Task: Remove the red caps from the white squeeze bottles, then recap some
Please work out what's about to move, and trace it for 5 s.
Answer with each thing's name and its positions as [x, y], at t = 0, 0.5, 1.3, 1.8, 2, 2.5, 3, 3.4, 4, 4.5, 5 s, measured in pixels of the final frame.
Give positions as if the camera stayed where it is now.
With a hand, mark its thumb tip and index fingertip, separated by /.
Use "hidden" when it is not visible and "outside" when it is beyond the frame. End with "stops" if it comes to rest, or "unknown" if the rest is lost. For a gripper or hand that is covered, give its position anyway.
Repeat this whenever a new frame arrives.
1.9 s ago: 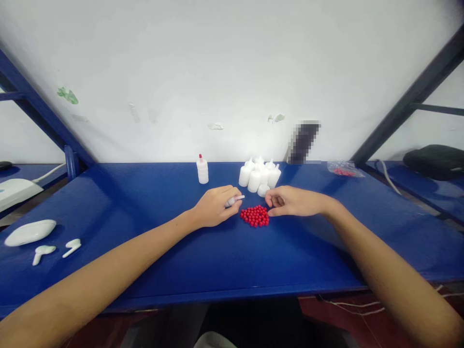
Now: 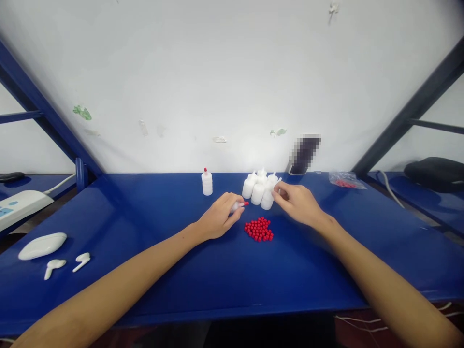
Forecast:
white squeeze bottle: [235, 207] [244, 213] [235, 208] [235, 210] [237, 212] [236, 212] [237, 214] [237, 214] [237, 215] [241, 210] [235, 209]
small red cap: hidden hidden hidden hidden hidden hidden hidden hidden [272, 228] [271, 220] [243, 205]
left hand: [242, 209]/[245, 205] [248, 218]/[250, 214] [242, 207]/[245, 208] [243, 209]/[246, 209] [245, 212]/[245, 214] [244, 211]/[244, 215] [245, 213]/[244, 217] [244, 215]/[244, 218] [246, 215]/[246, 217] [244, 216]/[249, 208] [240, 210]/[246, 205]
right hand: [275, 194]/[278, 198] [252, 213]/[253, 219] [279, 207]/[285, 216] [280, 217]/[287, 225] [276, 223]/[280, 225] [278, 230]/[275, 230] [278, 232]/[275, 230] [278, 235]/[276, 231] [274, 230]/[273, 232] [270, 219]/[270, 221] [273, 197]/[279, 205]

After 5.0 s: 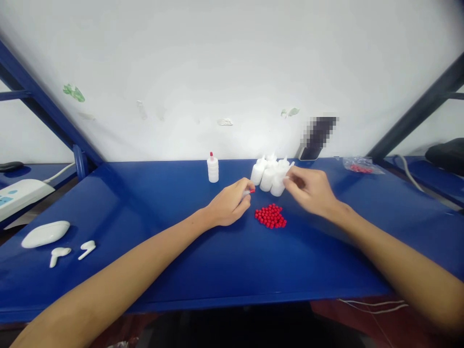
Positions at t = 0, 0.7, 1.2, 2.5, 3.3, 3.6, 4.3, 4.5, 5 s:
white squeeze bottle: [244, 195] [241, 194] [242, 190] [269, 170] [269, 174] [272, 173] [254, 174] stops
white squeeze bottle: [278, 186] [293, 188] [281, 182] stops
left hand: [249, 196]/[255, 191] [250, 192]/[254, 195] [252, 194]/[257, 194] [283, 170]/[280, 167] [287, 169]/[282, 169] [290, 171]/[284, 170] [235, 140]/[234, 146] [206, 146]/[204, 150] [198, 163]/[189, 179]
right hand: [285, 182]/[291, 190] [304, 175]/[310, 181] [288, 180]/[294, 191] [299, 187]/[311, 198] [288, 198]/[300, 210] [290, 206]/[303, 211] [289, 217]/[293, 217] [287, 216]/[291, 217] [285, 215]/[287, 219]

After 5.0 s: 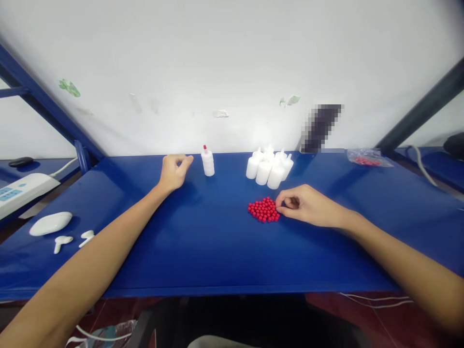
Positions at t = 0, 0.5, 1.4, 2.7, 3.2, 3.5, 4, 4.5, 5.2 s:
white squeeze bottle: [208, 162] [208, 163] [218, 181] [231, 192] [232, 195] [233, 195] [231, 191] [236, 190] [230, 186]
small red cap: [204, 147] [206, 148] [228, 175] hidden hidden hidden hidden hidden hidden
small red cap: hidden hidden hidden hidden hidden hidden [280, 209] [287, 194] [241, 182]
left hand: [191, 157]/[183, 173] [210, 159]/[207, 151] [229, 185]/[227, 185] [237, 194]/[239, 188] [239, 198]/[240, 193] [239, 199]/[240, 193] [242, 198]/[237, 188] [245, 199]/[245, 185] [242, 189]/[241, 178]
right hand: [279, 210]/[281, 214] [281, 193]/[287, 193] [261, 183]/[261, 189] [281, 185]/[295, 197] [281, 209]/[300, 211] [284, 212]/[296, 214] [286, 210]/[286, 215] [283, 197]/[288, 204] [278, 185]/[282, 189]

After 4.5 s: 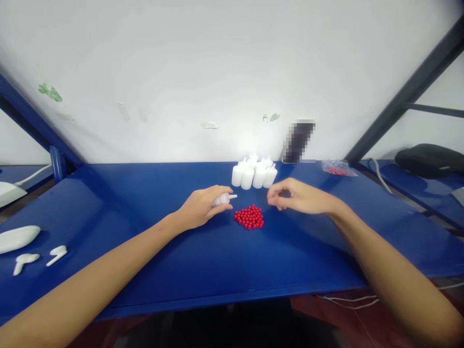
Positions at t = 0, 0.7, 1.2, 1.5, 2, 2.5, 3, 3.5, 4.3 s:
white squeeze bottle: [223, 199] [217, 195] [219, 200] [233, 211] [219, 200] [219, 200] [219, 200] [226, 202] [217, 198]
white squeeze bottle: [259, 178] [257, 191] [255, 190] [254, 190] [254, 190] [254, 190] [254, 190] [254, 190] [255, 187]
small red cap: [269, 202] [228, 191] [230, 194] hidden hidden hidden hidden hidden hidden
small red cap: hidden hidden hidden hidden hidden hidden [264, 213] [249, 205] [225, 191]
left hand: [231, 207]/[232, 194] [229, 198]/[228, 187] [226, 202]/[225, 197] [238, 215]/[237, 208] [224, 202]/[227, 196] [226, 203]/[228, 196] [227, 204]/[231, 193] [234, 209]/[233, 199] [223, 198]/[225, 199]
right hand: [266, 205]/[271, 211] [261, 194]/[265, 197] [258, 190]/[259, 192] [242, 213]/[243, 211] [264, 203]/[269, 206] [266, 214]/[275, 216] [268, 216]/[270, 220] [255, 201]/[257, 202] [262, 183]/[265, 189]

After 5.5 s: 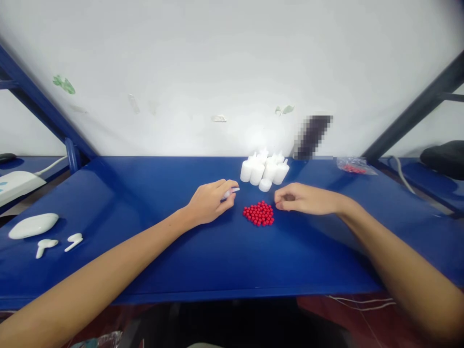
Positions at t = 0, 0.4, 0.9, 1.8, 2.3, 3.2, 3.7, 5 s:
white squeeze bottle: [228, 193] [229, 196] [231, 196] [244, 198] [232, 189] [230, 195] [233, 194] [229, 195]
small red cap: hidden [276, 217] [277, 215] [253, 196] [241, 185] [240, 195] [243, 191] hidden
left hand: [234, 195]/[238, 189] [238, 196]/[240, 195] [239, 197]/[240, 197] [251, 207]/[253, 199] [239, 191]/[240, 189] [236, 195]/[233, 200] [240, 200]/[242, 194] [235, 197]/[237, 194]
right hand: [280, 207]/[290, 213] [280, 222]/[293, 223] [281, 219]/[287, 219] [254, 199]/[254, 202] [277, 174]/[276, 172] [261, 201]/[264, 203] [264, 189]/[265, 194] [271, 201]/[269, 202]

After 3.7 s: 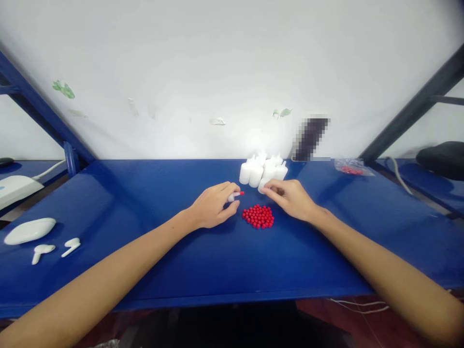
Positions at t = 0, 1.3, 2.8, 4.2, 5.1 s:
white squeeze bottle: [232, 196] [227, 197] [229, 198] [240, 205] [241, 184]
left hand: [238, 202]/[240, 196] [233, 200]/[235, 196] [234, 201]/[237, 196] [252, 215]/[246, 205] [247, 182]/[244, 183]
right hand: [262, 191]/[263, 196] [269, 202]/[268, 203] [267, 196]/[257, 202] [250, 203]/[253, 208] [273, 190]/[289, 204]

